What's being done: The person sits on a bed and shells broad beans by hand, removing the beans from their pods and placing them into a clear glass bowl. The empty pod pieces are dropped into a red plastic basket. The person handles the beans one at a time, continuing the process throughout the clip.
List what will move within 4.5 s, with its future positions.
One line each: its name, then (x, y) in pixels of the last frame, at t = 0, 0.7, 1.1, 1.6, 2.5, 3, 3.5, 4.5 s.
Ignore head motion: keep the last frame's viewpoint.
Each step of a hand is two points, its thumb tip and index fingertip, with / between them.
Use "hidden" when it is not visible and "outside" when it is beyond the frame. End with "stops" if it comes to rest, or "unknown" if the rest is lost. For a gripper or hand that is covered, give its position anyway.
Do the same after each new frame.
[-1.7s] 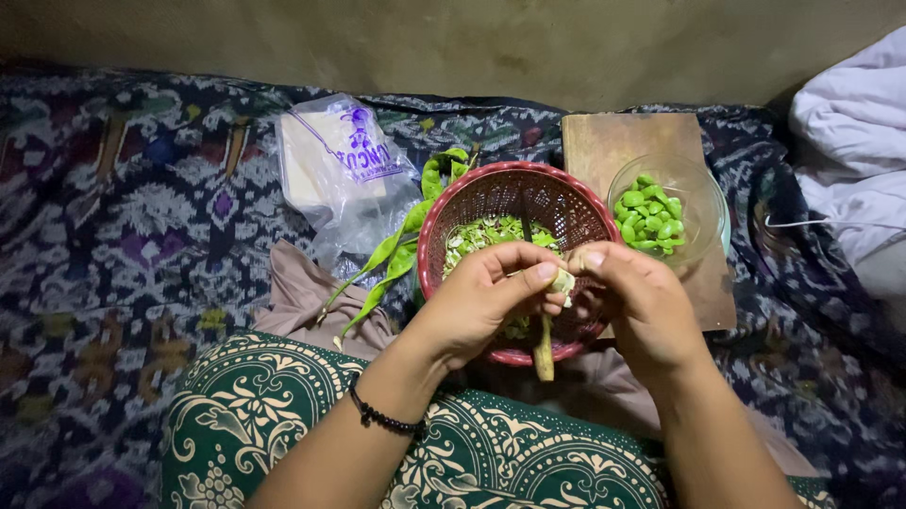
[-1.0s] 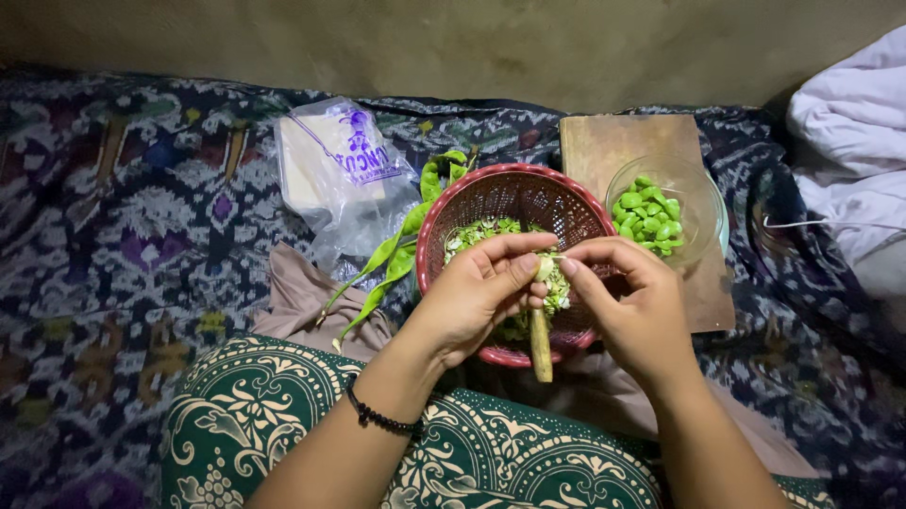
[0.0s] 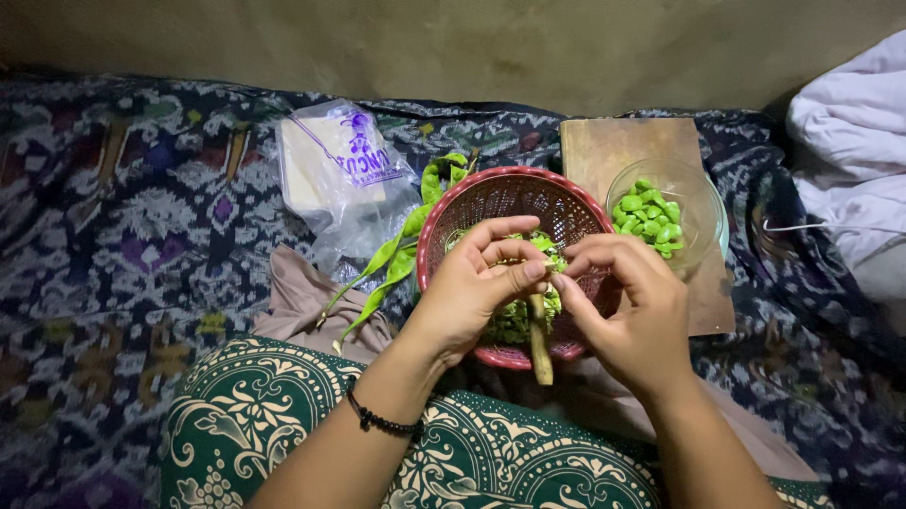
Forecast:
small knife with wooden handle: (537, 308) (542, 291) (585, 265) (543, 262) (556, 252) (544, 252) (556, 248) hidden
green bean with pale skin: (548, 269) (525, 243) (523, 243) (522, 247) (526, 243) (522, 240) (528, 245) (551, 268)
left hand: (534, 263)/(533, 223) (520, 248)/(513, 205) (521, 250)/(516, 216) (516, 258)/(513, 214) (519, 253)/(512, 215) (518, 255)/(512, 213) (520, 250)/(512, 210) (540, 270)/(536, 213)
right hand: (563, 282)/(576, 265) (526, 306)/(549, 243) (585, 300)/(583, 221) (573, 299)/(559, 256) (566, 285)/(571, 240) (563, 280)/(560, 242) (571, 274)/(569, 239) (565, 278)/(567, 267)

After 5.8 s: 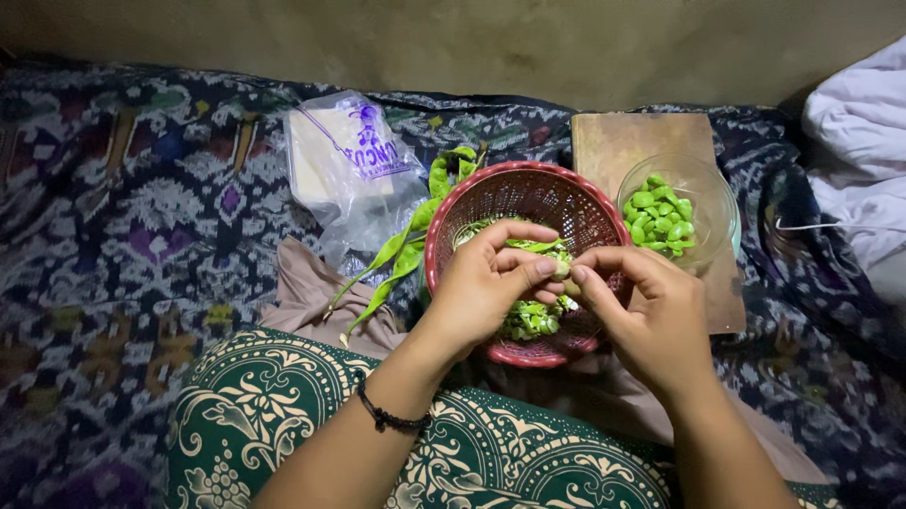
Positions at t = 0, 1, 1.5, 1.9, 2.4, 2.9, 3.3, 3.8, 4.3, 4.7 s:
green bean with pale skin: (561, 269) (560, 266) (563, 278) (564, 276) (564, 272) (564, 273) (564, 268) (568, 264) (569, 280) (582, 286)
left hand: (549, 261)/(555, 236) (553, 275)/(558, 256) (558, 280)/(566, 268) (557, 278)/(564, 267) (556, 276)/(564, 267) (556, 278)/(567, 269) (553, 270)/(559, 263) (547, 263)/(560, 258) (565, 290)/(562, 277) (565, 288)/(575, 287)

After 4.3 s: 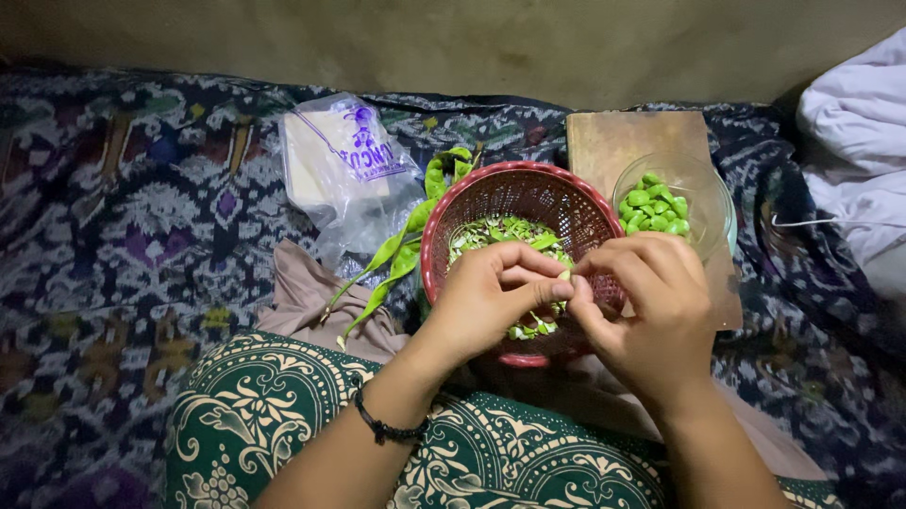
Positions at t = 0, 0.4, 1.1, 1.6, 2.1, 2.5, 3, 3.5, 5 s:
small knife with wooden handle: hidden hidden hidden hidden hidden hidden (604, 308) (589, 297) hidden
left hand: (562, 288)/(560, 276) (563, 287)/(573, 285) (561, 280)/(571, 270) (556, 278)/(561, 269) (556, 272)/(559, 265) (556, 277)/(558, 268) (553, 280)/(553, 276) (564, 280)/(571, 284) (555, 271)/(563, 269)

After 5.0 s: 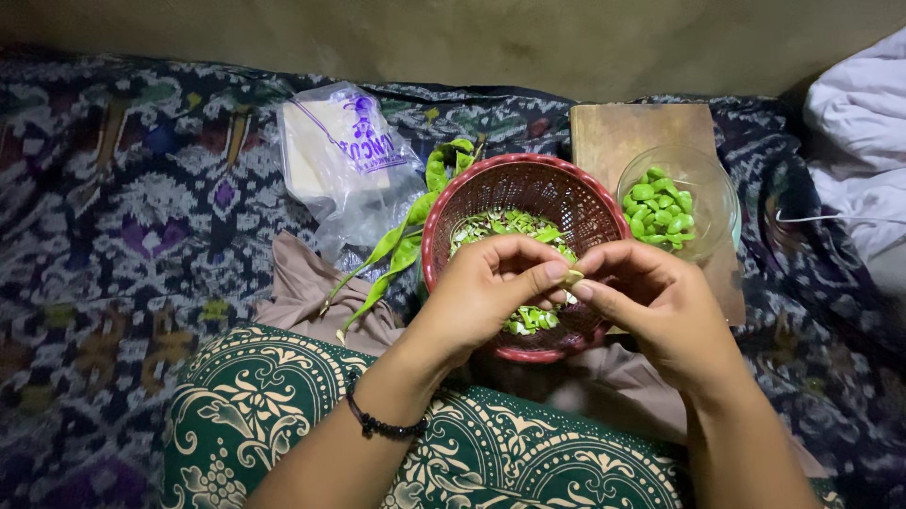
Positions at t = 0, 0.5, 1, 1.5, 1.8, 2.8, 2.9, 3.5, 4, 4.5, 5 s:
left hand: (556, 268)/(564, 266) (555, 269)/(562, 263) (553, 268)/(553, 246) (554, 269)/(547, 252) (553, 268)/(546, 252) (555, 272)/(546, 250) (556, 272)/(547, 248) (554, 269)/(545, 245) (551, 266)/(541, 245) (560, 276)/(548, 254) (562, 277)/(552, 250)

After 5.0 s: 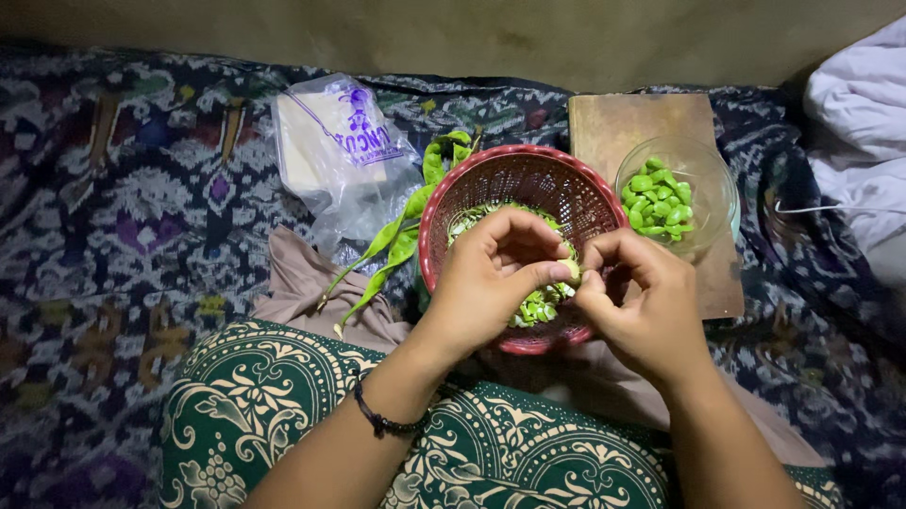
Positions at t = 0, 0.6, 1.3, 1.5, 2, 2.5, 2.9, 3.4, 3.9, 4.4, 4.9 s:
small knife with wooden handle: hidden (568, 274) (563, 274) (566, 275) (575, 283) (574, 282) (573, 281) (592, 292) (564, 278) (573, 281) (581, 284)
green bean with pale skin: (569, 269) (558, 255) (557, 250) (560, 254) (572, 266) (564, 259) (570, 261) (574, 267) (560, 261) stops
left hand: (561, 270)/(550, 243) (549, 254)/(540, 231) (548, 256)/(539, 227) (550, 263)/(544, 234) (557, 272)/(573, 244) (556, 271)/(556, 246) (552, 268)/(556, 246) (561, 275)/(565, 252) (549, 259)/(555, 248) (555, 269)/(559, 254) (556, 273)/(559, 248)
right hand: (588, 275)/(591, 268) (588, 284)/(592, 274) (573, 263)/(581, 253) (579, 259)/(585, 252) (588, 258)/(581, 260) (577, 278)/(577, 268) (584, 274)/(586, 264) (609, 254)/(607, 257) (573, 268)/(574, 247) (579, 269)/(574, 261) (592, 249)/(586, 249)

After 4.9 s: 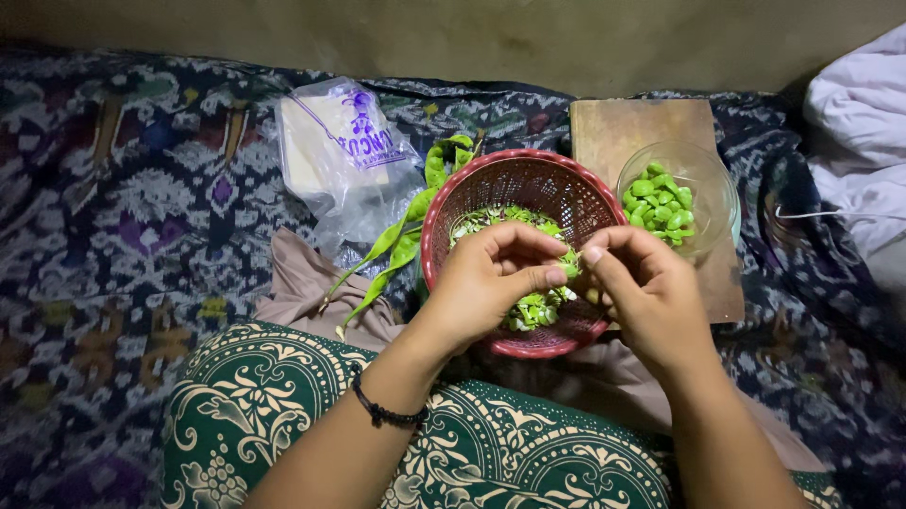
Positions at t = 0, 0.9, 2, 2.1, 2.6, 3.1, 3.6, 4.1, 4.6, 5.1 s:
left hand: (558, 276)/(562, 251) (548, 270)/(542, 223) (554, 277)/(547, 221) (557, 278)/(551, 224) (553, 273)/(547, 220) (561, 274)/(554, 222) (553, 264)/(544, 217) stops
right hand: (594, 253)/(588, 252) (585, 269)/(589, 253) (581, 282)/(581, 277) (580, 282)/(582, 279) (582, 281)/(584, 265) (576, 280)/(586, 268) (583, 277)/(590, 267) (602, 255)/(606, 263) (570, 278)/(581, 262) (578, 272)/(578, 265)

